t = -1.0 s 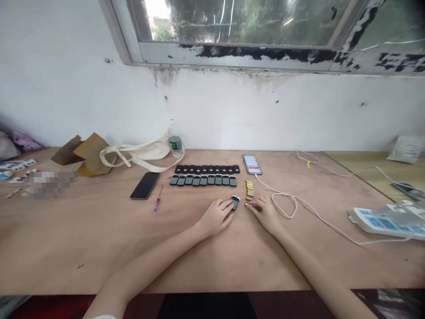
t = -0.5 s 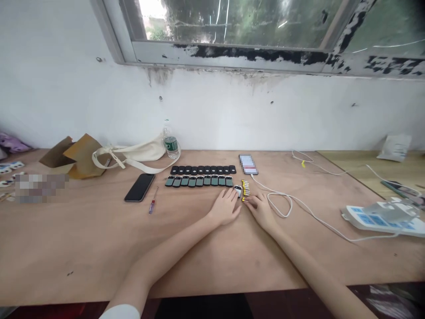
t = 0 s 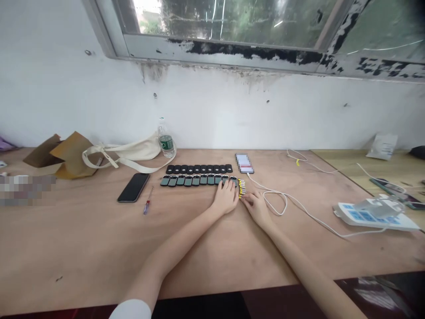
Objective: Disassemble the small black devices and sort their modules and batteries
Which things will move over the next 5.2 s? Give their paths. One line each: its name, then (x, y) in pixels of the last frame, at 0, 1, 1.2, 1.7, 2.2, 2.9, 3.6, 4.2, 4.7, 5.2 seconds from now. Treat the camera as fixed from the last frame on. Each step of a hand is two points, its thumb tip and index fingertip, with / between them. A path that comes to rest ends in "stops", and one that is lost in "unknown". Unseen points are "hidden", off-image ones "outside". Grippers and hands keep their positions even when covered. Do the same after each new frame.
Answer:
small gray-screen module: (165, 181) (165, 181) (165, 181) (165, 181) (165, 181) (165, 181) (165, 181) (165, 199) (216, 203) (211, 200)
left hand: (238, 193)/(235, 183) (237, 193)/(238, 190) (236, 195)/(238, 192) (205, 195)/(208, 185) (205, 193)/(203, 180) (205, 194)/(206, 182) (184, 193)/(185, 183) (187, 203)/(177, 195) (205, 212)/(217, 205) (206, 208)/(213, 201)
right hand: (243, 198)/(241, 198) (244, 198)/(242, 196) (243, 198)/(242, 196) (224, 198)/(221, 194) (217, 189)/(221, 179) (216, 191)/(217, 181) (220, 199)/(214, 198) (219, 200)/(214, 200) (242, 195)/(240, 193) (241, 198)/(244, 199)

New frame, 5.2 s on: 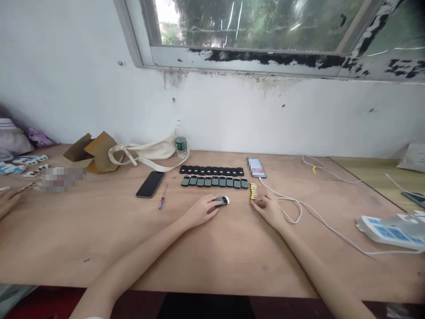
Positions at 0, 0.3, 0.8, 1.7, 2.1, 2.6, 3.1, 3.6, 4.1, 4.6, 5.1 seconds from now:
small gray-screen module: (222, 201) (224, 209) (223, 208) (203, 197) (176, 187) (177, 181) stops
small gray-screen module: (185, 182) (185, 182) (185, 182) (185, 182) (185, 182) (185, 182) (188, 189) (222, 210) stops
yellow and white battery: (253, 200) (238, 208) (228, 208) hidden hidden hidden hidden hidden hidden hidden hidden
yellow and white battery: (254, 198) (254, 198) (254, 198) (254, 198) (254, 198) (254, 198) (254, 198) (254, 197) (252, 199) (228, 209) hidden
left hand: (217, 209)/(224, 203) (222, 214)/(224, 212) (223, 214)/(226, 213) (209, 207)/(208, 200) (189, 194)/(176, 187) (188, 189)/(182, 178) (199, 195)/(194, 195) (217, 214)/(219, 213) (219, 217)/(222, 215) stops
right hand: (253, 202)/(256, 203) (239, 208)/(239, 210) (229, 202)/(225, 208) (232, 206)/(229, 197) (232, 206)/(229, 201) (233, 207)/(228, 202) (233, 208)/(228, 205) (253, 198)/(253, 196) (247, 201)/(249, 202) (227, 200)/(226, 206) (226, 208)/(220, 208)

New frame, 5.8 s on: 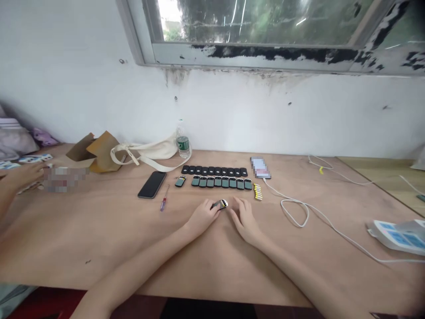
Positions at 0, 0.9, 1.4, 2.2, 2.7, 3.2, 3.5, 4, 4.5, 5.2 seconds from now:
small gray-screen module: (221, 205) (187, 183) stops
small gray-screen module: (195, 182) (195, 182) (195, 184) (227, 219) (226, 219) (225, 219) (225, 218) (203, 197) (195, 183) (195, 184)
small gray-screen module: (203, 183) (203, 183) (203, 183) (203, 183) (203, 183) (203, 183) (203, 183) (203, 183) (203, 183) (225, 211)
yellow and white battery: (258, 198) (258, 198) (258, 198) (258, 199) (241, 207) (230, 220) hidden hidden hidden hidden
left hand: (218, 211)/(221, 208) (196, 194)/(189, 183) (200, 193)/(199, 189) (222, 225)/(222, 224) (223, 224)/(225, 224) (223, 224)/(225, 224) (224, 224)/(226, 225) (205, 205)/(204, 204) (202, 196)/(199, 183) (223, 222)/(224, 219)
right hand: (232, 211)/(232, 197) (235, 211)/(229, 209) (235, 211)/(229, 209) (257, 200)/(258, 199) (241, 205)/(240, 209) (230, 213)/(224, 216) (232, 219)/(224, 209) (240, 207)/(234, 205) (238, 208)/(232, 207) (260, 197)/(256, 196)

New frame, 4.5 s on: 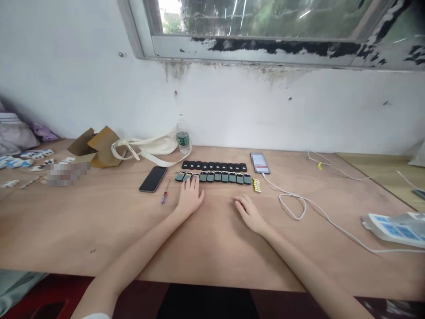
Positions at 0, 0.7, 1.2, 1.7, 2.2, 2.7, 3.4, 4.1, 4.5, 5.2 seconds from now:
small gray-screen module: (203, 177) (224, 204) (229, 214) (229, 212) (229, 212) (227, 212) (203, 188) (202, 181) stops
small gray-screen module: (211, 177) (211, 177) (211, 177) (211, 177) (211, 177) (211, 177) (211, 177) (210, 179) (224, 203) (230, 213)
yellow and white battery: (257, 191) (257, 191) (257, 191) (235, 207) (233, 211) (229, 212) hidden hidden hidden hidden
left hand: (202, 190)/(199, 177) (222, 214)/(223, 212) (224, 216)/(227, 216) (223, 218)/(226, 218) (224, 217)/(227, 218) (225, 217)/(229, 218) (212, 201)/(206, 189) (211, 190)/(212, 185) (224, 213)/(225, 211) (225, 217)/(227, 217)
right hand: (237, 202)/(231, 201) (258, 191)/(255, 190) (258, 192)/(259, 192) (238, 202)/(236, 205) (234, 204)/(232, 208) (234, 211)/(226, 208) (236, 209)/(231, 201) (236, 210)/(230, 203) (251, 198)/(247, 194) (259, 190)/(261, 191)

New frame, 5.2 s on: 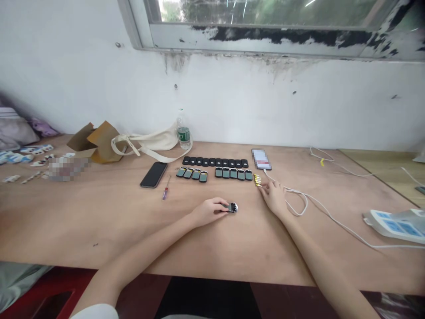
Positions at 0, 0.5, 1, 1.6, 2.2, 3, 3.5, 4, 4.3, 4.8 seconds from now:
small gray-screen module: (231, 208) (231, 208) (229, 207) (216, 189) (211, 175) stops
small gray-screen module: (219, 173) (219, 173) (219, 173) (219, 173) (219, 173) (226, 205) (230, 206) (228, 207) (226, 206) (221, 188)
yellow and white battery: (259, 185) (242, 198) (231, 207) hidden hidden hidden hidden hidden hidden hidden
yellow and white battery: (258, 183) (258, 183) (258, 183) (258, 183) (258, 183) (257, 182) (253, 188) (233, 206) hidden hidden
left hand: (226, 213)/(228, 212) (226, 213)/(228, 213) (226, 213)/(227, 214) (220, 201)/(222, 194) (220, 186)/(216, 174) (224, 211)/(224, 210) (225, 212)/(228, 211) (226, 212)/(229, 210) (226, 212)/(229, 210) (224, 202)/(224, 189)
right hand: (260, 186)/(262, 187) (244, 195)/(243, 197) (233, 202)/(233, 207) (240, 201)/(235, 198) (240, 202)/(233, 200) (259, 183)/(258, 182) (252, 188)/(251, 189) (234, 200)/(227, 201) (231, 204)/(225, 198) (240, 197)/(236, 190)

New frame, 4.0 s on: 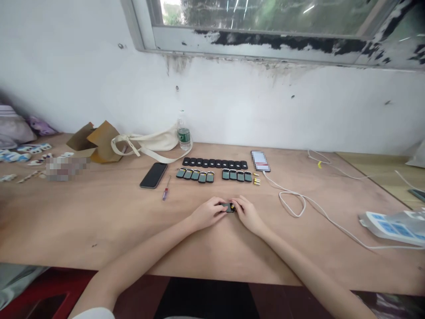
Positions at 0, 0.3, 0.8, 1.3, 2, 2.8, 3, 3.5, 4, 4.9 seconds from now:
small gray-screen module: (228, 207) (226, 207) (221, 188) (218, 177) stops
small gray-screen module: (226, 175) (226, 175) (226, 175) (226, 175) (229, 205) (228, 206) (228, 206) (225, 202) (225, 184) (225, 178)
small gray-screen module: (233, 175) (233, 175) (233, 175) (233, 175) (233, 175) (233, 175) (233, 175) (233, 175) (233, 175) (231, 195)
yellow and white battery: (257, 183) (257, 183) (257, 183) (257, 183) (257, 185) (233, 204) (232, 207) hidden hidden hidden
left hand: (225, 213)/(228, 211) (226, 212)/(229, 211) (224, 203)/(224, 190) (223, 191)/(221, 178) (226, 210)/(229, 206) (226, 210)/(228, 209) (227, 210)/(229, 209) (226, 207)/(229, 205) (229, 201)/(231, 189) (226, 191)/(230, 187)
right hand: (233, 201)/(227, 202) (231, 205)/(225, 199) (240, 198)/(236, 191) (227, 187)/(225, 176) (257, 185)/(257, 185) (233, 200)/(227, 200) (232, 202)/(226, 199) (232, 205)/(228, 193) (238, 196)/(234, 192) (241, 195)/(234, 187)

